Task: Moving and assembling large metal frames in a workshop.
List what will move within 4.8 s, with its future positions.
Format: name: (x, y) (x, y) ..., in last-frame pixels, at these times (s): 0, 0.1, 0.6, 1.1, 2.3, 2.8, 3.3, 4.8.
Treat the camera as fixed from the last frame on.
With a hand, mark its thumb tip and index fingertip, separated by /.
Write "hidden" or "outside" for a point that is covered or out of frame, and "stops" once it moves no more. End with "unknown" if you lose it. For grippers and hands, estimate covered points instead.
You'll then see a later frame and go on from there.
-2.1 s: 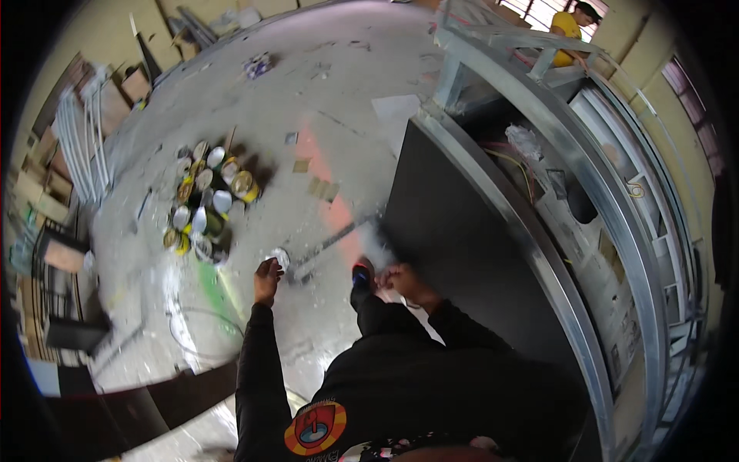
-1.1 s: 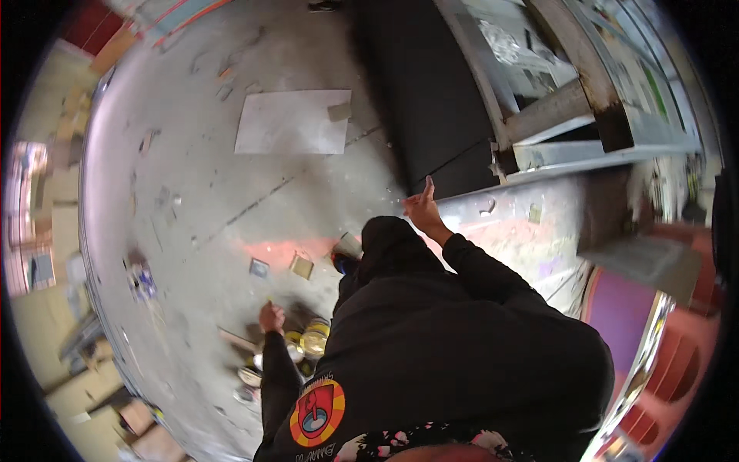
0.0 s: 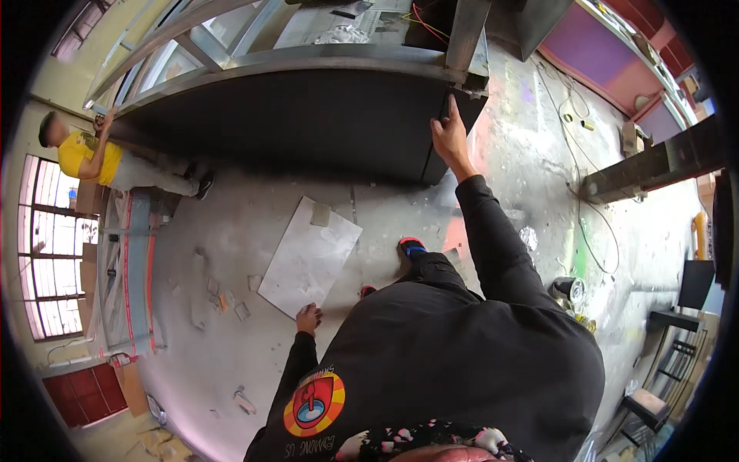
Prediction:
right hand: (434, 119)/(453, 93) (434, 116)/(453, 92) (434, 108)/(454, 87) (440, 109)/(462, 92) (442, 111)/(464, 93) (442, 111)/(464, 90) (441, 111)/(463, 91) (425, 90)/(447, 69)

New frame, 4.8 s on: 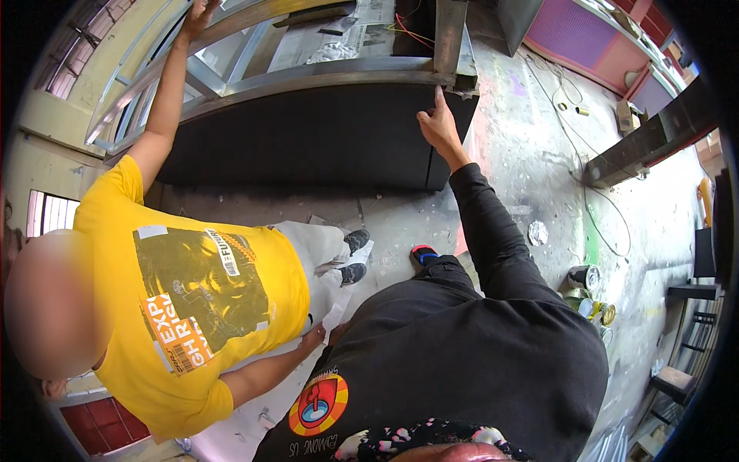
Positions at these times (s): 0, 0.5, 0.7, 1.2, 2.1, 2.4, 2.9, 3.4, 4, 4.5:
left hand: (331, 317)/(332, 313) (352, 326)/(352, 321) (353, 326)/(353, 319) (352, 323)/(351, 315) (350, 319)/(349, 320) (350, 320)/(348, 320) (353, 322)/(349, 322) (350, 317)/(350, 322) (353, 321)/(349, 319) (348, 313)/(352, 317)
right hand: (424, 110)/(443, 85) (427, 82)/(442, 48) (429, 79)/(443, 46) (435, 121)/(453, 94) (448, 118)/(464, 98) (421, 111)/(442, 86) (422, 107)/(443, 85) (424, 116)/(443, 93) (435, 119)/(455, 97) (441, 114)/(461, 94)

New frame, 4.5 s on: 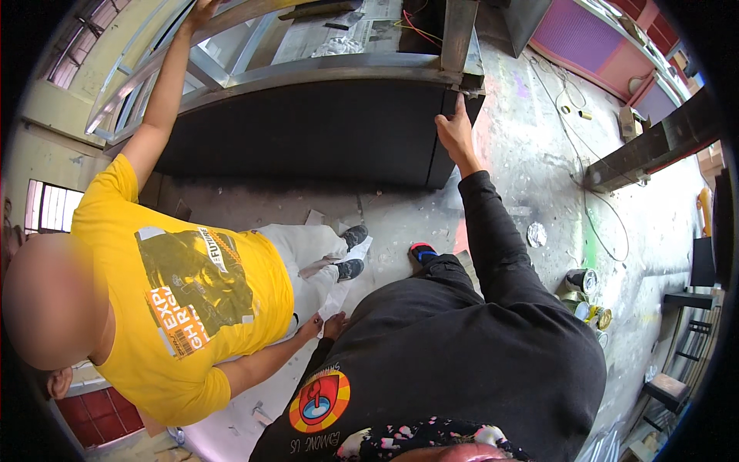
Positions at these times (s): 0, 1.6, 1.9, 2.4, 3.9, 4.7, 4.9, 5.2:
left hand: (345, 309)/(348, 313) (501, 68)/(507, 61) (480, 94)/(482, 86) (474, 117)/(470, 111) (393, 268)/(393, 261) (355, 300)/(358, 296) (409, 114)/(393, 113) (428, 238)/(425, 221)
right hand: (440, 115)/(461, 94) (445, 200)/(443, 196) (441, 229)/(439, 232) (450, 243)/(448, 240) (459, 119)/(480, 115) (443, 138)/(468, 136) (429, 146)/(447, 137) (432, 239)/(436, 231)

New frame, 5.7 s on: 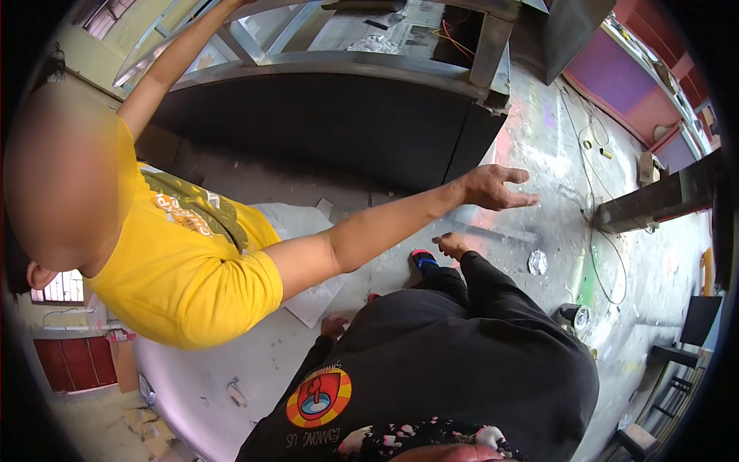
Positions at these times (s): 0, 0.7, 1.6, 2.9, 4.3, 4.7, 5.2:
left hand: (363, 276)/(361, 275) (328, 332)/(329, 332) (366, 332)/(368, 333) (383, 326)/(379, 324) (379, 332)/(377, 327) (377, 328)/(375, 325) (369, 335)/(369, 334)
right hand: (434, 243)/(439, 248) (438, 275)/(442, 277) (476, 110)/(486, 79) (477, 115)/(486, 76) (469, 112)/(483, 78) (464, 110)/(474, 106) (459, 76)/(472, 80)

